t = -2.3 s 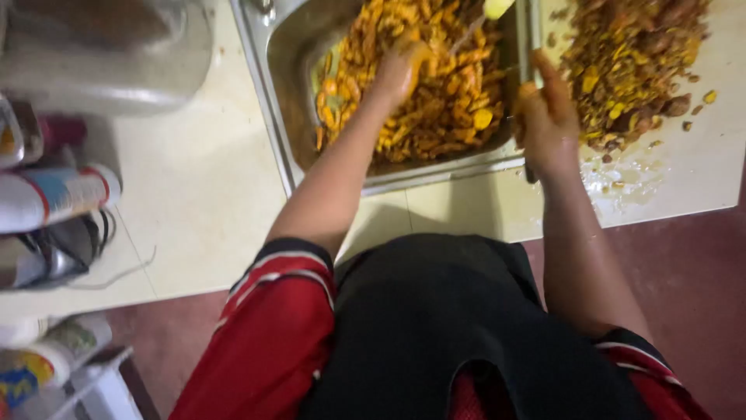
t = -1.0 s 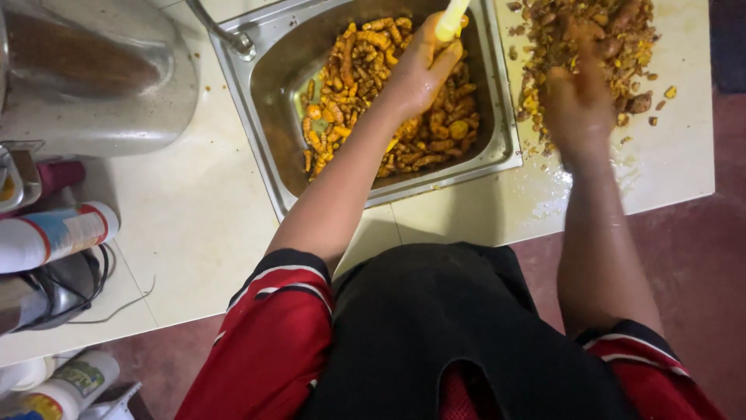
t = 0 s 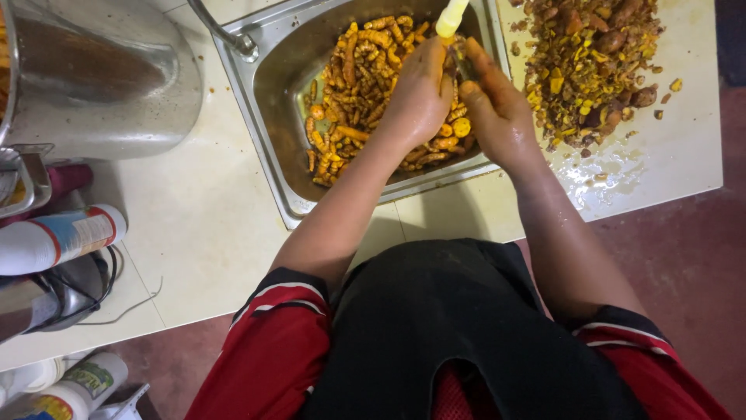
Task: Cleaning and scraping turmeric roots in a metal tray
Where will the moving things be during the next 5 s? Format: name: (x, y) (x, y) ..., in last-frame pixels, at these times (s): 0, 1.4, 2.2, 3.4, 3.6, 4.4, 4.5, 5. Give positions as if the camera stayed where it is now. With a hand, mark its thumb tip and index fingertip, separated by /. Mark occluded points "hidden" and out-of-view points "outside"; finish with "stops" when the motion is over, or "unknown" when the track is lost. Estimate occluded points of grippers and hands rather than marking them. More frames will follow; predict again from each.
black-handled knife: (466, 87) hidden (457, 88) (542, 126) (453, 96) (449, 135) (471, 167) (554, 106)
knobby turmeric root: (450, 56) (428, 65) (443, 57) (436, 66) (446, 67) (435, 118) (440, 125) (422, 75)
left hand: (444, 76)/(452, 64) (428, 48)/(443, 51) (433, 29)/(437, 22) (425, 19)/(442, 52) (433, 30)/(450, 37) (409, 79)/(426, 99) (423, 86)/(431, 94) (412, 44)/(438, 46)
right hand: (465, 86)/(472, 41) (468, 81)/(473, 38) (454, 95)/(469, 48) (543, 68)/(583, 18) (458, 109)/(468, 53) (444, 144)/(446, 105) (462, 130)/(466, 93) (548, 84)/(574, 48)

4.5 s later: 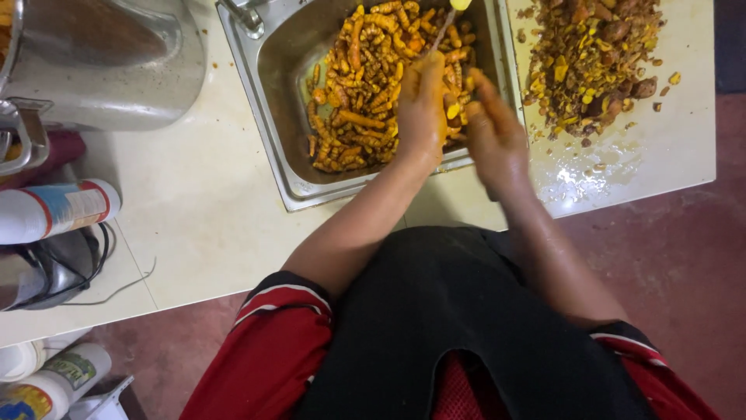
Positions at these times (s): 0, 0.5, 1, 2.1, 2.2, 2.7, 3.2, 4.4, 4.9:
black-handled knife: (479, 146) (562, 90) (457, 57) (557, 96) (538, 95) (459, 72) (465, 75) (476, 60) (487, 62)
knobby turmeric root: (450, 103) (433, 55) (448, 22) (447, 45) (447, 44) (452, 43) (457, 52) (464, 40) (476, 32)
left hand: (436, 62)/(442, 71) (425, 21)/(450, 26) outside/(443, 25) (448, 15)/(462, 11) (439, 6)/(461, 37) (422, 20)/(473, 24) (438, 53)/(453, 42) (459, 21)/(466, 17) (465, 15)/(474, 29)
right hand: (473, 107)/(478, 71) (557, 68)/(585, 32) (456, 68)/(460, 18) (561, 63)/(574, 23) (534, 53)/(548, 7) (456, 81)/(467, 32) (462, 82)/(466, 43) (476, 67)/(486, 21) (487, 64)/(493, 20)

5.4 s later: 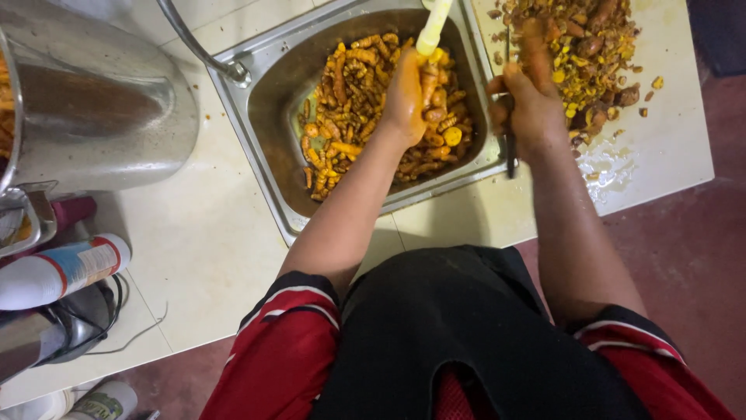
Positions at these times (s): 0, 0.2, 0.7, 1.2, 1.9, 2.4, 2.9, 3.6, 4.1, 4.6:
black-handled knife: (509, 103) (555, 115) (463, 100) (470, 106) (541, 118) (559, 125) (495, 132) (473, 130) (445, 112) (468, 134)
stubby turmeric root: hidden hidden hidden hidden hidden hidden hidden (416, 83) (425, 92) (429, 93)
left hand: (421, 52)/(445, 63) (411, 47)/(436, 55) (424, 71)/(444, 56) (433, 75)/(437, 95) (431, 61)/(435, 41) (435, 53)/(438, 59) (430, 67)/(436, 80) (409, 52)/(430, 78) (415, 78)/(428, 68) (426, 70)/(440, 85)
right hand: (511, 66)/(531, 25) (573, 61)/(570, 27) (456, 105)/(455, 55) (466, 98)/(461, 57) (543, 72)/(552, 34) (590, 72)/(630, 46) (496, 84)/(499, 58) (459, 107)/(455, 85) (444, 115)/(435, 73) (461, 100)/(450, 75)

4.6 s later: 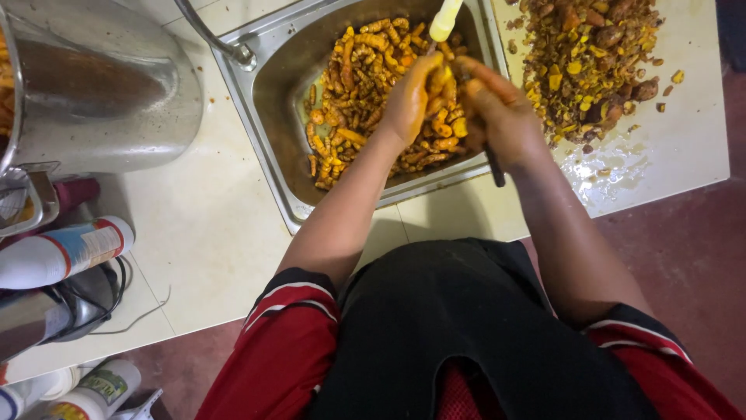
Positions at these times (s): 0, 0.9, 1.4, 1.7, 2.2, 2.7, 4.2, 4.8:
black-handled knife: (480, 124) (454, 91) (455, 90) (460, 82) (525, 113) (459, 88) (455, 94) (515, 120)
stubby turmeric root: (441, 79) (444, 60) (444, 60) (446, 61) (447, 59) (451, 45) (444, 58) (447, 63)
left hand: (438, 55)/(453, 72) (434, 57)/(449, 38) (435, 57)/(451, 36) (434, 56)/(454, 42) (442, 52)/(458, 45) (436, 32)/(449, 14) (442, 36)/(457, 32) (431, 36)/(464, 56)
right hand: (475, 87)/(464, 61) (455, 93)/(455, 63) (456, 94)/(455, 63) (457, 89)/(458, 62) (537, 65)/(545, 39) (463, 94)/(458, 69) (455, 100)/(455, 64) (519, 91)/(535, 47)

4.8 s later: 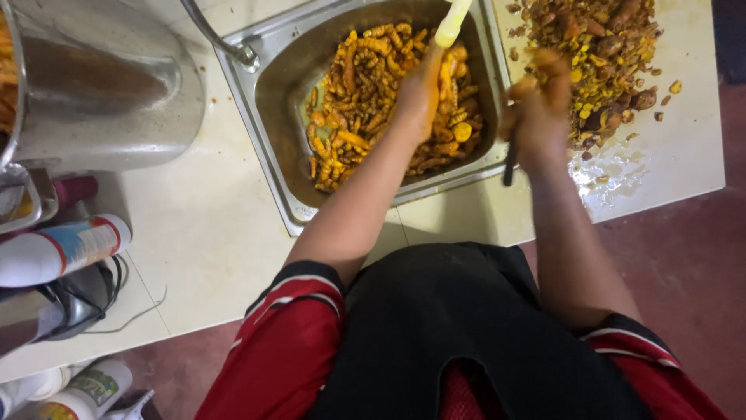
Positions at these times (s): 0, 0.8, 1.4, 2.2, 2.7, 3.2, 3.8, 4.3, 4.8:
black-handled knife: (515, 126) (477, 106) (453, 108) (490, 141) (450, 98) (462, 103) (548, 118) (441, 82) (448, 77)
stubby turmeric root: (449, 68) (418, 76) hidden hidden hidden hidden hidden hidden hidden
branched turmeric root: hidden hidden hidden (442, 62) (427, 82) (442, 89) (430, 52) (432, 59) (436, 60)
left hand: (433, 41)/(466, 62) (426, 89)/(428, 72) (378, 71)/(359, 59) (433, 40)/(462, 37) (426, 75)/(452, 69) (437, 85)/(461, 87) (427, 23)/(442, 21) (426, 39)/(439, 44) (431, 47)/(448, 49)
right hand: (520, 97)/(536, 54) (464, 62)/(482, 22) (432, 69)/(429, 68) (498, 97)/(479, 100) (453, 108)/(452, 61) (464, 107)/(453, 77) (555, 74)/(575, 23) (445, 93)/(444, 49) (450, 88)/(449, 60)

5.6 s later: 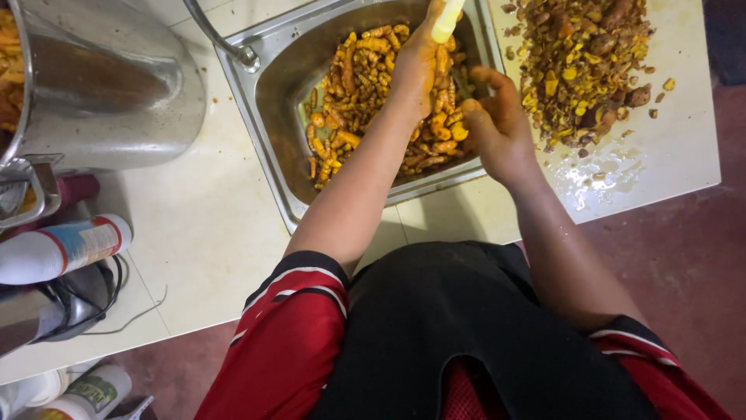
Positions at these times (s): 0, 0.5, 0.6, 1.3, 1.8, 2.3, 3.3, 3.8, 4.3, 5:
black-handled knife: (469, 93) (470, 54) (466, 54) (462, 72) (463, 69) (448, 102) (460, 94) (465, 74) (471, 55) (461, 73)
branched turmeric root: (443, 56) (443, 59) (444, 60) (439, 66) (444, 64) (445, 59) (447, 58) (429, 46) (444, 59) (444, 66)
left hand: (435, 7)/(460, 22) (440, 15)/(469, 28) (440, 19)/(464, 28) (435, 27)/(449, 46) (434, 20)/(459, 45) (440, 26)/(478, 34) (433, 28)/(473, 32) (417, 3)/(451, 9) (437, 30)/(452, 38) (446, 31)/(452, 40)
right hand: (469, 105)/(472, 76) (434, 97)/(469, 63) (426, 98)/(468, 57) (424, 103)/(458, 82) (429, 108)/(466, 87) (429, 104)/(448, 106) (443, 101)/(458, 97) (588, 33)/(591, 41) (424, 99)/(475, 71) (426, 114)/(459, 81)

